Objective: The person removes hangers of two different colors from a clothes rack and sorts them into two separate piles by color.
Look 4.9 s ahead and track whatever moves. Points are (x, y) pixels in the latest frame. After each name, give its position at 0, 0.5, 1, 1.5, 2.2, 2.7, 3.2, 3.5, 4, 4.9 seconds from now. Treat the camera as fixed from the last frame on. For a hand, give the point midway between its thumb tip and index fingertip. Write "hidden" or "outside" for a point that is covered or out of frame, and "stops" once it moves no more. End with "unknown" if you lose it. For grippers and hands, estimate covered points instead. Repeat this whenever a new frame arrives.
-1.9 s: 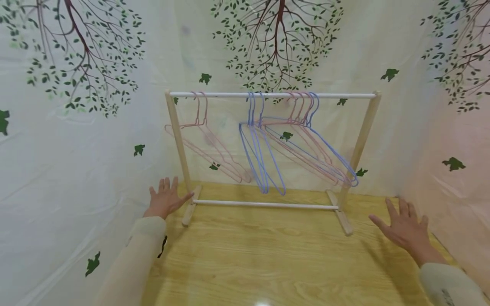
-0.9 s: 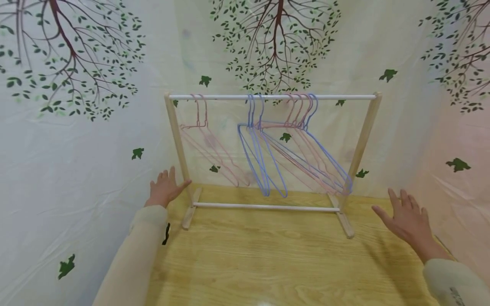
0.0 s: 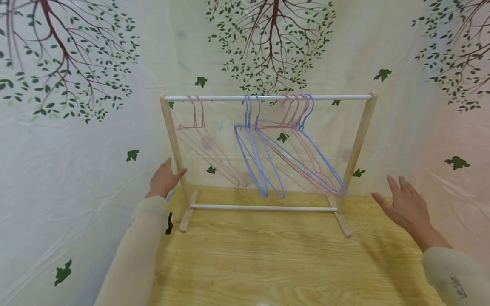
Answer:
blue wire hanger: (308, 151) (308, 151) (308, 151) (308, 151) (308, 151) (308, 151) (314, 149) (315, 150) (322, 145) (344, 142)
right hand: (383, 184) (382, 171) (369, 150) (354, 144) (344, 142) (331, 146) (328, 152) (330, 152) (340, 146) (369, 156)

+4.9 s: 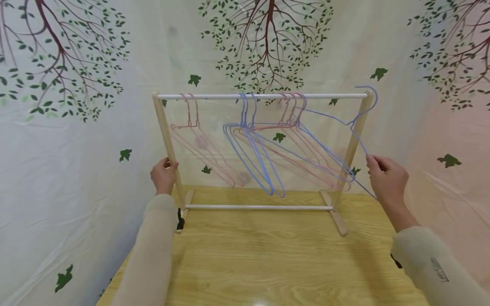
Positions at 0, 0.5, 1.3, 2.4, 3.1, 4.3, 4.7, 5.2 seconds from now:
blue wire hanger: (348, 144) (365, 158) (401, 177) (428, 193) (384, 215) (386, 244) (382, 252) (382, 252)
right hand: (369, 156) (384, 178) (427, 210) (454, 224) (416, 233) (412, 251) (407, 231) (389, 185)

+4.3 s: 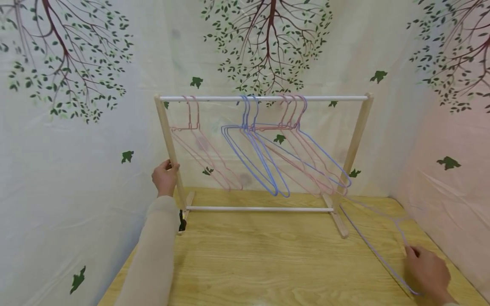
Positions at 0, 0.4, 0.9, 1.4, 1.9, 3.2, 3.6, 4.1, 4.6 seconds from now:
blue wire hanger: (305, 148) (305, 148) (305, 148) (305, 148) (305, 148) (306, 144) (317, 146) (329, 145) (343, 145)
right hand: (409, 245) (405, 226) (387, 182) (362, 153) (330, 142) (325, 142) (339, 146) (349, 146) (361, 151)

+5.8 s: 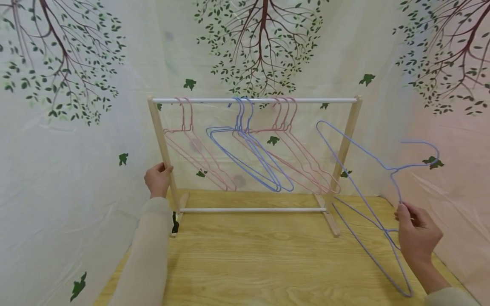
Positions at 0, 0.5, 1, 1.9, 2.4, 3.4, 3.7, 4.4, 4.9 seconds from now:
blue wire hanger: (375, 183) (399, 195) (406, 205) (368, 225) (368, 231) (376, 243) stops
pink wire hanger: (293, 153) (293, 153) (293, 153) (293, 153) (293, 153) (293, 153) (293, 153) (293, 153) (302, 144)
right hand: (402, 203) (423, 218) (430, 230) (386, 239) (387, 240) (355, 164) (316, 147) (305, 151) (319, 143)

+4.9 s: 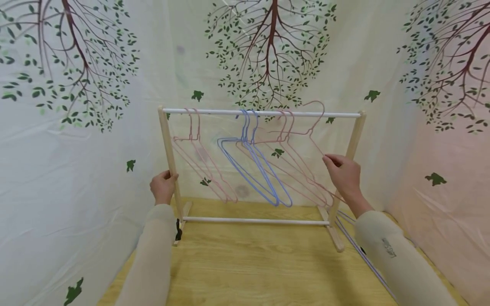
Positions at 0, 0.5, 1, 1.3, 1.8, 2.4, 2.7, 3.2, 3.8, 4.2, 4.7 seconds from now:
pink wire hanger: (308, 156) (331, 156) (361, 173) (372, 187) (376, 224) (357, 256) (347, 267) (332, 274) (320, 275) stops
right hand: (326, 157) (354, 161) (391, 179) (403, 196) (409, 229) (394, 271) (380, 276) (361, 279) (357, 266) (363, 230) (356, 172)

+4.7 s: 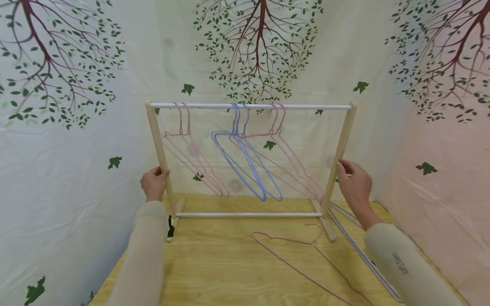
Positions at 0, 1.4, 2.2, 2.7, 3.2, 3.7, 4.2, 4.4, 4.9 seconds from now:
pink wire hanger: (282, 158) (282, 155) (295, 145) (311, 144) (332, 163) (344, 182) (353, 204) (350, 213) (334, 234)
right hand: (339, 161) (295, 155) (314, 147) (332, 151) (357, 172) (368, 191) (378, 214) (375, 225) (358, 245)

